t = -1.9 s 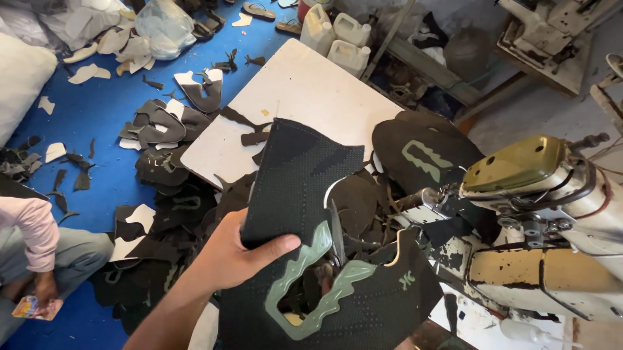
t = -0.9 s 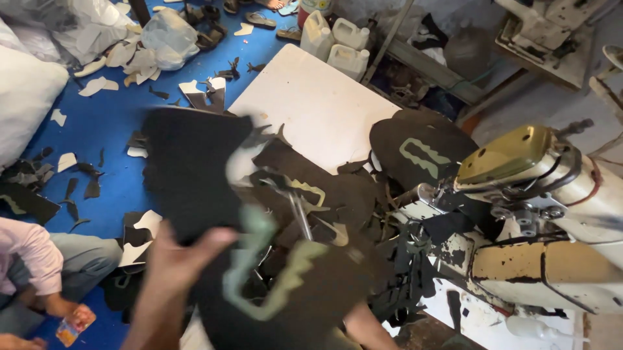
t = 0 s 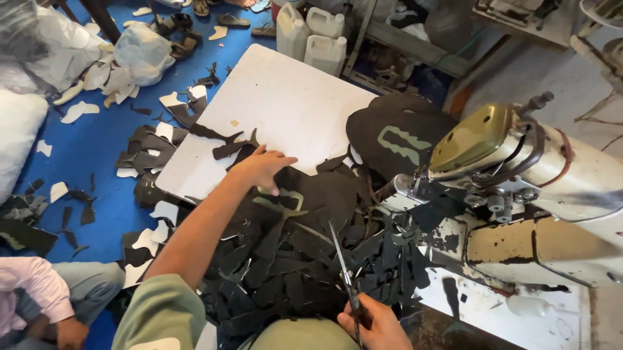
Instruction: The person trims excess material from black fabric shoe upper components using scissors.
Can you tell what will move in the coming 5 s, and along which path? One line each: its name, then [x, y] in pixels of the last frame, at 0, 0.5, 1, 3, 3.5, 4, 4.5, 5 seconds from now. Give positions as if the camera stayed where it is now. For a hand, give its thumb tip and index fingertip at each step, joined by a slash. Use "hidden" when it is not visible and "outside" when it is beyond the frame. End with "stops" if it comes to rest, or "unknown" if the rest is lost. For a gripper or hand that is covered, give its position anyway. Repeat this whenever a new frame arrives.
metal scissors: [348, 282] [355, 290] [354, 262] hidden hidden [312, 255] [305, 258] [308, 268]
black shoe upper with green trim: [287, 202] [291, 185] [217, 202] [143, 200] [160, 211] [163, 206] [176, 194] [163, 197]
left hand: [272, 197]/[296, 160] [290, 155]/[294, 142] [206, 219]/[209, 202] [229, 247]/[233, 240] [241, 258]/[246, 247] [229, 247]/[232, 230] [225, 242]/[227, 222] [226, 245]/[226, 229]
right hand: [341, 315]/[351, 317] [348, 326]/[358, 321] [338, 292]/[344, 291] unknown

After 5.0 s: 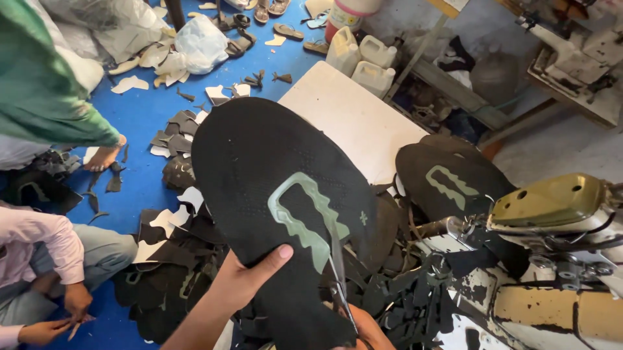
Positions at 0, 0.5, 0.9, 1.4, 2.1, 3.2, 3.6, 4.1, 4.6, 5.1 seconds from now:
black shoe upper with green trim: [287, 204] [296, 211] [294, 217] [292, 221] [308, 237] [308, 234] [305, 242] stops
left hand: [286, 251]/[284, 233] [285, 251]/[284, 229] [276, 241]/[280, 224] [275, 239]/[278, 214] [290, 253]/[292, 218] [294, 259]/[296, 240] [296, 260]/[299, 231] [292, 259]/[296, 225] [299, 264]/[303, 240] [297, 257]/[300, 233]
right hand: [342, 336]/[337, 305] [337, 332]/[321, 315] [327, 329]/[332, 328] [327, 332]/[335, 336] [332, 337]/[333, 333] [329, 331]/[335, 335] [335, 322]/[327, 300] [329, 330]/[328, 330] [329, 324]/[316, 292] [330, 320]/[320, 311]

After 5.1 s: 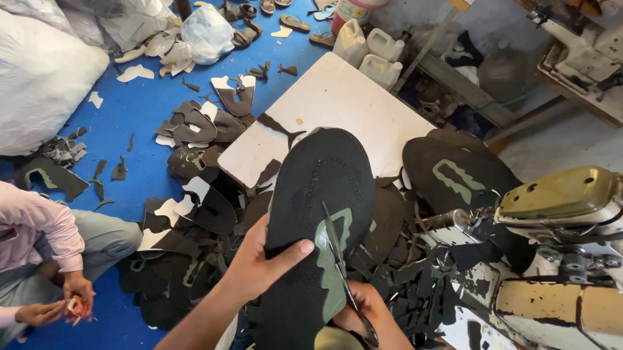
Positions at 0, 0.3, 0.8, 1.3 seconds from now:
metal scissors: [341, 267] [337, 268] [342, 252] [352, 232]
black shoe upper with green trim: [313, 233] [314, 235] [321, 232] [337, 215]
left hand: [305, 245]/[308, 222] [304, 234]/[305, 201] [314, 238]/[316, 210] [318, 229]/[321, 192]
right hand: [335, 310]/[324, 301] [333, 308]/[325, 300] [338, 301]/[325, 281] [371, 284]/[365, 253]

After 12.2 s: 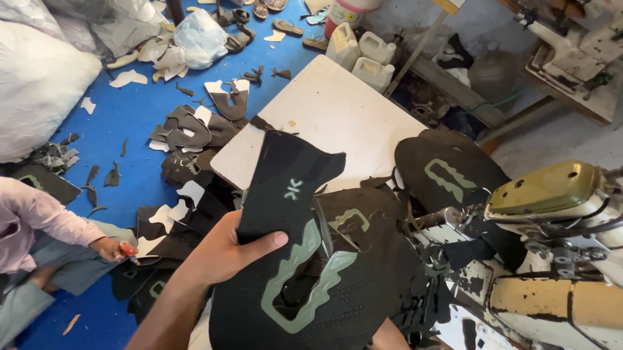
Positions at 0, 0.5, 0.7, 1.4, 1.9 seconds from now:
metal scissors: hidden hidden hidden [369, 257] [418, 257]
black shoe upper with green trim: [302, 258] [300, 256] [300, 257] [157, 203] hidden
left hand: [282, 239]/[285, 235] [285, 240]/[290, 235] [285, 240]/[288, 236] [141, 176]/[94, 166] [400, 133]/[373, 124]

